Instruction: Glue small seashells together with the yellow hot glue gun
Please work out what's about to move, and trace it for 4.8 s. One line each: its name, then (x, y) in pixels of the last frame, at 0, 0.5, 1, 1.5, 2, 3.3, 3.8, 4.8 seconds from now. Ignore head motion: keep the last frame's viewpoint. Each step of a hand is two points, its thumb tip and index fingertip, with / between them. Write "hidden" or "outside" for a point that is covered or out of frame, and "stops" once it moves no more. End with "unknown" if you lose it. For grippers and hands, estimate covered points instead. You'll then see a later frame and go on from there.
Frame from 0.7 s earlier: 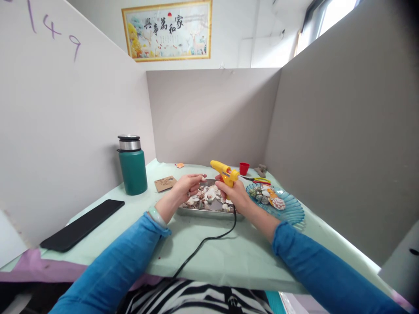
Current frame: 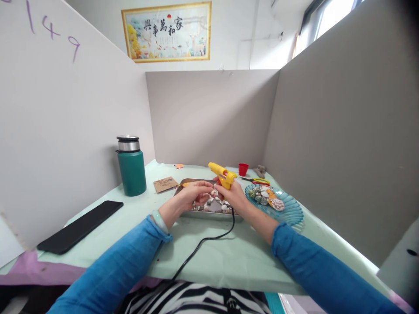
yellow hot glue gun: (223, 174) (227, 173) (232, 171) (228, 172) (227, 173) (226, 173) (226, 173) (218, 186)
small whitish seashell: (211, 187) (213, 186) (214, 185) (215, 185) (215, 184) (213, 184) (213, 184) (201, 176)
left hand: (216, 191)/(214, 189) (215, 196)/(214, 195) (222, 188)/(220, 189) (219, 191)/(215, 187) (217, 187)/(215, 186) (214, 186)/(212, 185) (214, 186)/(211, 186) (202, 177)/(200, 178)
right hand: (215, 186)/(214, 181) (218, 183)/(220, 179) (221, 181)/(222, 176) (219, 182)/(220, 178) (217, 183)/(218, 180) (218, 184)/(218, 179) (218, 184)/(218, 179) (220, 191)/(220, 192)

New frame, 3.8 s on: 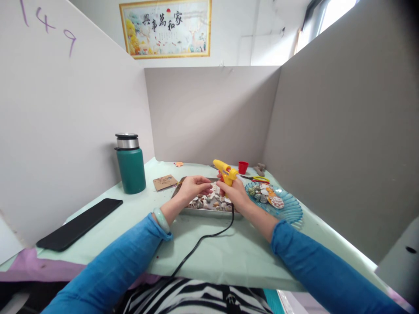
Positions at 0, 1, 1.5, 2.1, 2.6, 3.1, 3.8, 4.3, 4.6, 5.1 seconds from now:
yellow hot glue gun: (226, 171) (218, 184) stops
small whitish seashell: (212, 182) (201, 174) stops
left hand: (214, 184)/(211, 184) (202, 175)/(199, 176) stops
right hand: (218, 182)/(218, 177) (219, 189)/(220, 190) (220, 189)/(221, 190) (220, 189)/(219, 188) stops

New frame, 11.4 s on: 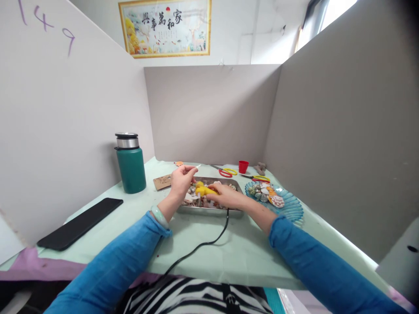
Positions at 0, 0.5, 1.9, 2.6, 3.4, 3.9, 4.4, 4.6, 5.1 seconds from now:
small whitish seashell: (198, 167) (202, 169) (209, 179) stops
left hand: (197, 169)/(196, 170) (202, 171)/(200, 172) (209, 179)/(206, 181) stops
right hand: (207, 195)/(206, 192) (222, 203)/(221, 203) (215, 181)/(212, 179) (216, 181)/(212, 180) (216, 181)/(214, 180) (216, 181)/(216, 182) stops

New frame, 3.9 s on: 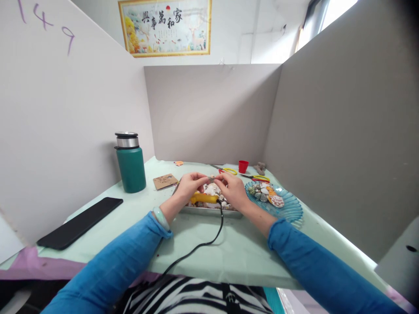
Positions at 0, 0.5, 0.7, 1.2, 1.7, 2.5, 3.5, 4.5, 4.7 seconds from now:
yellow hot glue gun: (203, 198) (203, 198) (203, 198) (203, 198) (203, 198) (217, 168) (228, 164) stops
small whitish seashell: (210, 179) (211, 179) (211, 179) (211, 179) (206, 173) (190, 164) (211, 177) stops
small tan seashell: (214, 177) (215, 178) (215, 177) (215, 177) (209, 172) (192, 162) (213, 177) stops
left hand: (209, 179)/(208, 181) (210, 180)/(210, 181) (210, 179)/(209, 181) (210, 180)/(210, 181) (207, 174)/(204, 176) (191, 166)/(189, 167) (211, 178)/(209, 179) (214, 182)/(211, 181) (214, 181)/(211, 181)
right hand: (216, 180)/(216, 182) (217, 179)/(217, 183) (217, 180)/(217, 184) (218, 179)/(217, 183) (210, 191)/(212, 191) (221, 174)/(221, 172) (219, 177)/(221, 169) stops

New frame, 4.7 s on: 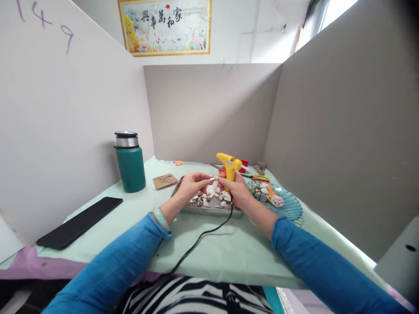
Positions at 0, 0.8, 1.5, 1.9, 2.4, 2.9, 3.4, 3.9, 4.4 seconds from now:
yellow hot glue gun: (229, 164) (229, 165) (228, 166) (223, 171) (218, 175) stops
small whitish seashell: (212, 179) (213, 179) (209, 177) (200, 170) stops
small tan seashell: (215, 178) (215, 178) (207, 171) (203, 167) (200, 165) stops
left hand: (214, 181)/(211, 181) (212, 180)/(210, 181) (209, 178)/(207, 179) (200, 169)/(198, 170) stops
right hand: (218, 178)/(221, 169) (218, 178)/(221, 170) (218, 177)/(220, 171) (215, 180)/(216, 179) (213, 186)/(213, 184) stops

